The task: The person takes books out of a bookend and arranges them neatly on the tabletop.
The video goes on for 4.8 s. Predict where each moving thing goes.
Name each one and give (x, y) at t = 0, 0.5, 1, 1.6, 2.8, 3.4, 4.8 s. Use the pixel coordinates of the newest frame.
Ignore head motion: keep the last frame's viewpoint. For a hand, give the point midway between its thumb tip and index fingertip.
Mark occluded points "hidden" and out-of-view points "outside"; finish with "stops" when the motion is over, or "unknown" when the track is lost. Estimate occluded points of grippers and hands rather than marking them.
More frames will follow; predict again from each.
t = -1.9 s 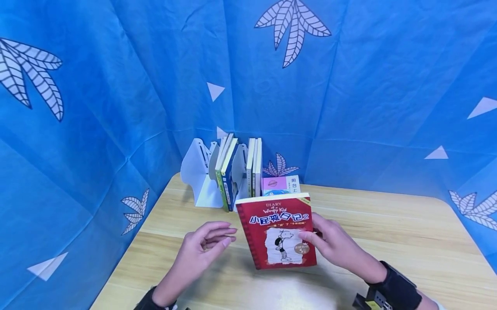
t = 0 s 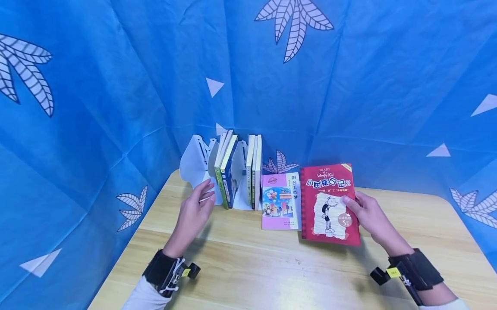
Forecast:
left hand: (206, 189) (206, 183) (207, 181) (209, 180) (212, 176) stops
right hand: (338, 197) (341, 196) (337, 196) (336, 199) (341, 210) stops

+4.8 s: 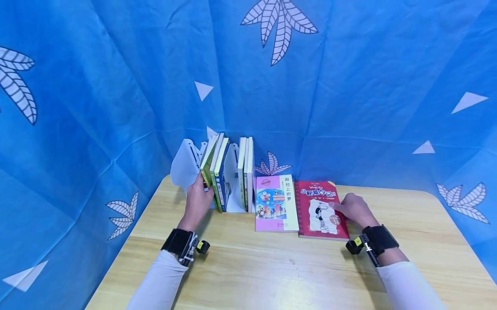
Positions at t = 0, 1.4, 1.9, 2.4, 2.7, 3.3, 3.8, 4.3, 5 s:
lime green and yellow workbook: (209, 173) (208, 175) (207, 179) (206, 184) (206, 187) (206, 191) (206, 194) (205, 196) (205, 199)
left hand: (206, 178) (204, 183) (205, 188) (204, 192) (204, 194) (204, 197) (203, 200) (202, 201) (201, 204)
right hand: (331, 212) (331, 212) (331, 212) (330, 210) (330, 209) (326, 205) (317, 202) (314, 204) (307, 210)

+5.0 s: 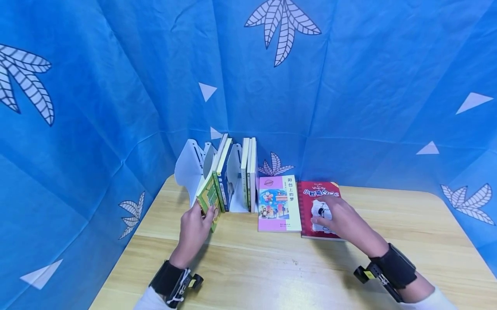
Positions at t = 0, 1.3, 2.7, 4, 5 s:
lime green and yellow workbook: (208, 198) (207, 205) (206, 209) (203, 214) (221, 221)
left hand: (205, 203) (202, 212) (198, 220) (188, 229) (205, 236)
right hand: (310, 210) (304, 219) (297, 223) (294, 223) (292, 223)

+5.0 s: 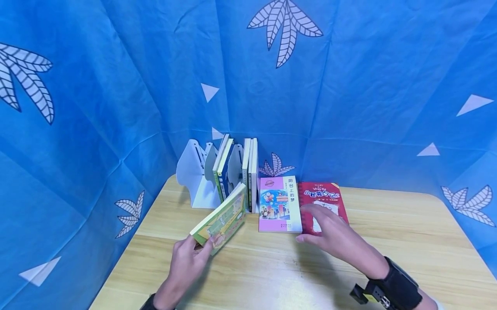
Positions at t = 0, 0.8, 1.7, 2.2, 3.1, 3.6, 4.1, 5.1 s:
lime green and yellow workbook: (222, 220) (241, 230) (257, 243) (262, 247) (272, 250) (272, 251) (276, 248) (297, 230)
left hand: (207, 235) (223, 244) (236, 254) (242, 256) (252, 257) (252, 255) (252, 249) (234, 223)
right hand: (293, 223) (291, 227) (286, 232) (279, 238) (279, 245) (283, 243) (287, 240) (306, 224)

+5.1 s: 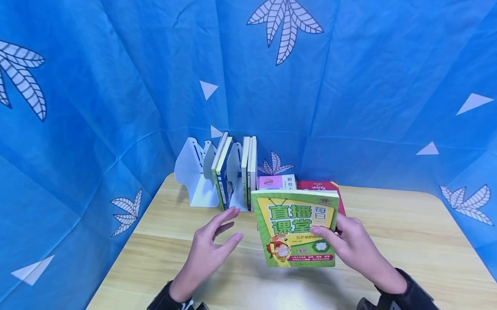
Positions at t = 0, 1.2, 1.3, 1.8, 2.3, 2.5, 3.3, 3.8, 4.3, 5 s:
lime green and yellow workbook: (297, 229) (317, 221) (319, 221) (332, 216) (349, 212) (354, 211) (370, 205) (376, 206) stops
left hand: (233, 222) (210, 196) (210, 195) (211, 189) (211, 187) (212, 185) (211, 181) stops
right hand: (306, 224) (324, 213) (327, 212) (340, 205) (355, 200) (361, 198) (376, 193) (383, 195) stops

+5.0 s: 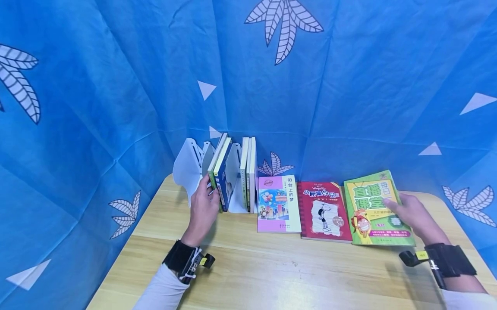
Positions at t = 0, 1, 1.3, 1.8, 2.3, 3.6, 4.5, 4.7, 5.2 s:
dark green book: (216, 171) (215, 171) (215, 171) (214, 171) (215, 172) (212, 179) (208, 189) (207, 191) (207, 196)
left hand: (209, 182) (207, 182) (206, 181) (207, 181) (208, 180) (205, 188) (200, 199) (198, 203) (195, 209)
right hand: (383, 197) (377, 202) (376, 209) (378, 214) (378, 216) (358, 204) (335, 211) (332, 212) (322, 218)

